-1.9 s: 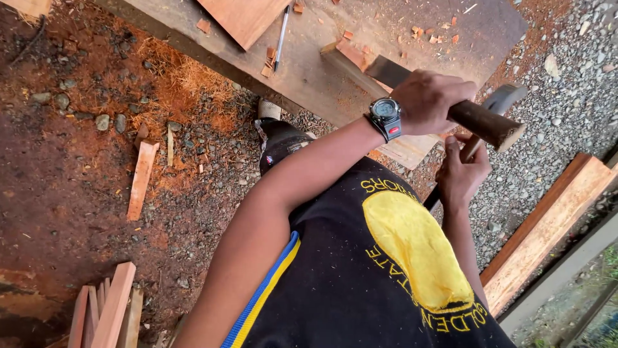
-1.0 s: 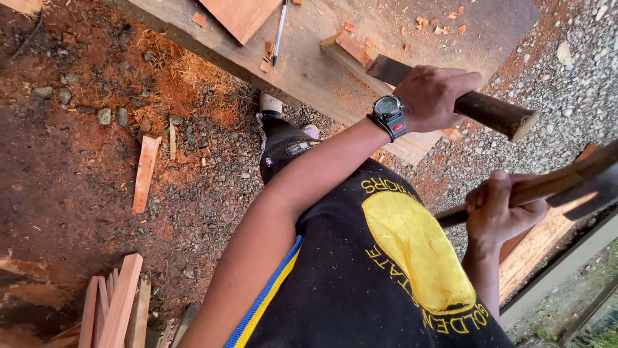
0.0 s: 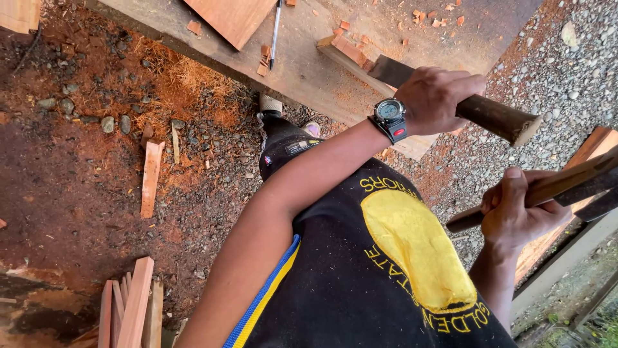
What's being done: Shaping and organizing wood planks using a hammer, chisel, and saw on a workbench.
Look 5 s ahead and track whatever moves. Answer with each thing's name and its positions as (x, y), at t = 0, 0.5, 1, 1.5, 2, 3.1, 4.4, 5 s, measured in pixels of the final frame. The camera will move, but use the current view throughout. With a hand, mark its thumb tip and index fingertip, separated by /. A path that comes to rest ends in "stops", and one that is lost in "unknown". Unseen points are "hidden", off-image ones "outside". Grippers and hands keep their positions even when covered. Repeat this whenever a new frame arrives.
wide chisel with dark handle: (454, 100) (447, 97) (447, 98) (443, 90) (437, 83) (340, 5) (350, 19) (318, 18)
claw hammer: (546, 190) (521, 157) (537, 168) (517, 150) (506, 150) (487, 144) (496, 66) (427, 8)
left hand: (470, 111)/(468, 97) (466, 101)/(463, 92) (464, 105)/(459, 93) (465, 95)/(455, 89) (458, 88)/(452, 81) outside/(350, 12) (378, 7)/(369, 22) (325, 32)/(316, 20)
right hand: (517, 171)/(506, 188) (491, 162)/(497, 183) (495, 164)/(497, 183) (487, 160)/(492, 185) (472, 159)/(483, 187) (452, 151)/(463, 166) (450, 1)/(465, 12) (406, 23)/(407, 9)

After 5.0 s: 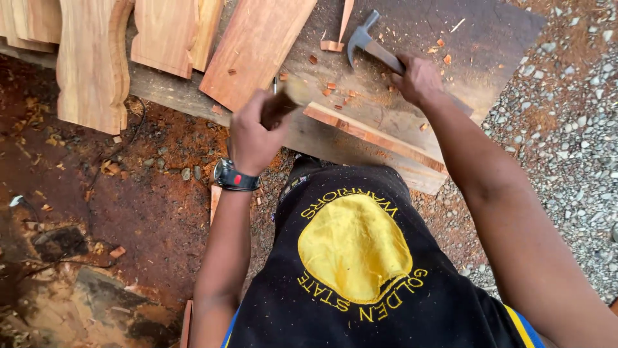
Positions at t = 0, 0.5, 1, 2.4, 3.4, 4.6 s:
wide chisel with dark handle: (280, 104) (363, 88) (491, 137) (428, 132) (426, 139) (398, 118)
claw hammer: (398, 65) (406, 37) stops
pale curved-edge plank: (372, 142) (372, 142) (384, 143) (387, 157) (386, 158) (376, 149)
left hand: (289, 113)/(278, 106) (379, 110)/(395, 98) (335, 117)/(326, 107) (360, 114)/(351, 103) (363, 111)/(351, 103) (358, 109)/(352, 108)
right hand: (393, 74)/(394, 61) (380, 133)/(374, 107) (461, 154)/(470, 147) (443, 151)/(438, 134) (444, 151)/(436, 137) (400, 130)/(401, 123)

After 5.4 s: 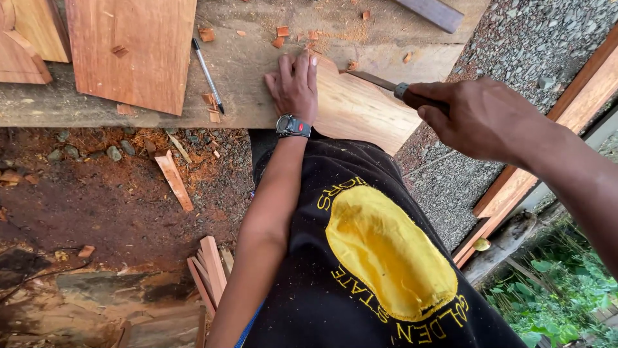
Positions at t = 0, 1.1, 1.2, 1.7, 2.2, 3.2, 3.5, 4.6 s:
wide chisel with dark handle: (404, 92) (390, 105) (382, 102) (396, 94) (412, 88) (503, 106) (526, 133) outside
pale curved-edge plank: (355, 106) (349, 107) (344, 104) (355, 105) (363, 106) (363, 105) (355, 104) (219, 220)
left hand: (315, 59)/(308, 51) (314, 58)/(310, 55) (314, 58)/(311, 56) (314, 59)/(311, 52) (311, 55)/(308, 51) (336, 131)/(361, 86) (337, 133)/(377, 98) (246, 205)/(198, 216)
right hand: (420, 107)/(408, 86) (394, 113)/(388, 99) (389, 113)/(383, 97) (404, 103)/(396, 93) (409, 84)/(405, 75) (476, 137)/(472, 120) (489, 158)/(487, 143) outside

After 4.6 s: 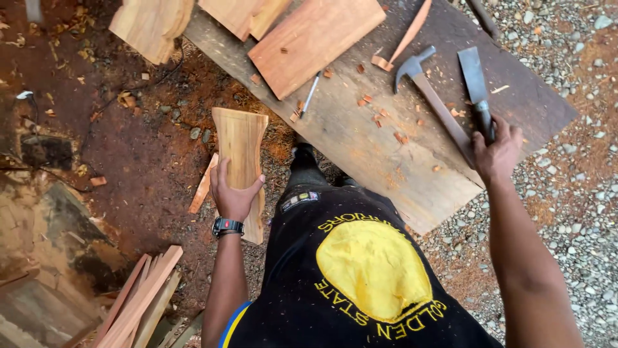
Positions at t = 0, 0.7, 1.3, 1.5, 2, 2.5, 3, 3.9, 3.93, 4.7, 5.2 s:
wide chisel with dark handle: (479, 99) (405, 4) stops
pale curved-edge plank: (238, 169) outside stops
pinkish curved-edge plank: (232, 14) (232, 14) outside outside outside outside (371, 33) (400, 150) (399, 150) (378, 137) (383, 141)
yellowish rectangular plank: (270, 15) (270, 15) (270, 15) (270, 15) (270, 15) (270, 15) (270, 15) outside outside outside outside
left hand: (263, 177)/(230, 156) outside outside outside outside outside (342, 15)/(333, 30) (285, 11)/outside (282, 6)/outside outside (243, 9)/outside
right hand: (478, 132)/(492, 114) (454, 151)/(473, 142) (413, 154)/(431, 151) (402, 152)/(421, 153) (387, 149)/(406, 150) (377, 127)/(389, 131) (361, 48)/(368, 55) (390, 151)/(403, 175) (391, 150)/(404, 174) (375, 136)/(389, 155) (381, 138)/(396, 159)

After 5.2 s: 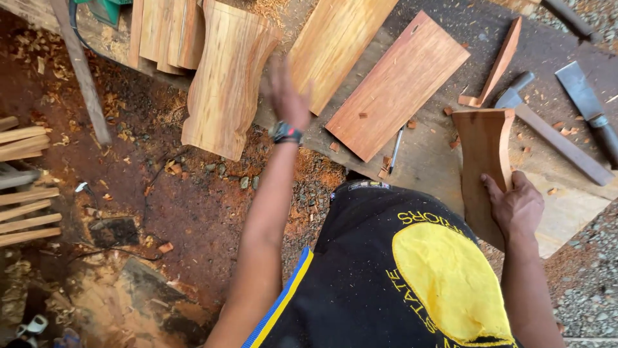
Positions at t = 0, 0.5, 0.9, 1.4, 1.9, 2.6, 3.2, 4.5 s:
pale curved-edge plank: (227, 81) (224, 73) (212, 76) (208, 78) (206, 73) (231, 82) (227, 95) (227, 95)
pinkish curved-edge plank: (485, 174) (484, 171) (484, 171) (481, 175) (477, 175) (484, 177) (487, 179) (236, 81)
stack of curved-edge planks: (251, 87) (251, 87) (242, 83) (240, 88) (241, 77) (261, 90) (251, 86) (251, 86)
left hand: (309, 83)/(286, 53) (249, 111)/(203, 79) (199, 143)/(203, 147) (190, 136)/(210, 136) (206, 144)/(233, 138) (221, 149)/(226, 144) (255, 186)/(263, 188) (184, 143)/(188, 138)
right hand: (485, 174)/(510, 194) (481, 174)/(507, 193) (482, 176)/(508, 194) (481, 176)/(508, 195) (478, 178)/(501, 196) (483, 176)/(509, 195) (487, 201)/(510, 203) (250, 101)/(262, 103)

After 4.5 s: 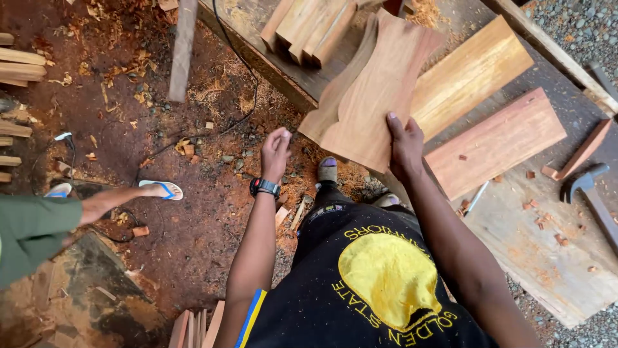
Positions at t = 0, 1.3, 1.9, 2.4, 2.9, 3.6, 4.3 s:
pinkish curved-edge plank: (379, 92) (362, 87) (364, 86) (378, 82) stops
reddish rectangular plank: (494, 143) (494, 143) (494, 143) (494, 143) (484, 144) (486, 138) (479, 167)
left hand: (289, 131)/(284, 127) (301, 141)/(311, 115) (321, 141)/(312, 106) (394, 135)/(405, 121) (436, 176)/(425, 148) (432, 146)/(438, 130) (417, 185)/(436, 162)
right hand: (389, 114)/(393, 119) (337, 171)/(359, 157) (371, 152)/(378, 147) (453, 184)/(467, 190) (436, 192)/(446, 187) (435, 208)/(435, 199) (462, 179)/(450, 176)

